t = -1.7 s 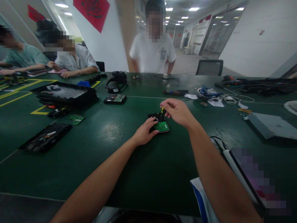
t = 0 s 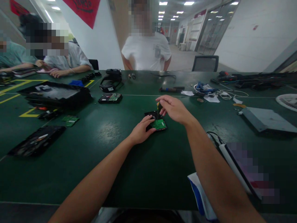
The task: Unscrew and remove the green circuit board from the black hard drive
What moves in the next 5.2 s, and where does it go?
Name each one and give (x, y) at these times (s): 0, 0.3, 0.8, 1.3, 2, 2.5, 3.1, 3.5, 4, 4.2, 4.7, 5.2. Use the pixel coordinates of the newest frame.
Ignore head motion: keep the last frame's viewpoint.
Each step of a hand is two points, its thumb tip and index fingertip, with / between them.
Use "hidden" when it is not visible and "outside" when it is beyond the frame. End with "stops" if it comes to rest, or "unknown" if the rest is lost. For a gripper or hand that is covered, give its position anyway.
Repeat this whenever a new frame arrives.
right hand: (160, 101)/(156, 102) (160, 102)/(161, 104) (161, 100)/(157, 102) (159, 102)/(160, 103) (159, 101)/(161, 99) (159, 102)/(161, 100) stops

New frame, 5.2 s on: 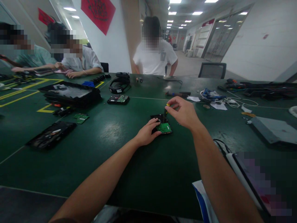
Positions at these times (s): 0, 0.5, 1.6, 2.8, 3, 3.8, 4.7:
right hand: (167, 107)/(168, 105) (168, 106)/(169, 104) (163, 107)/(167, 114) (166, 106)/(166, 111) (166, 104)/(164, 109) stops

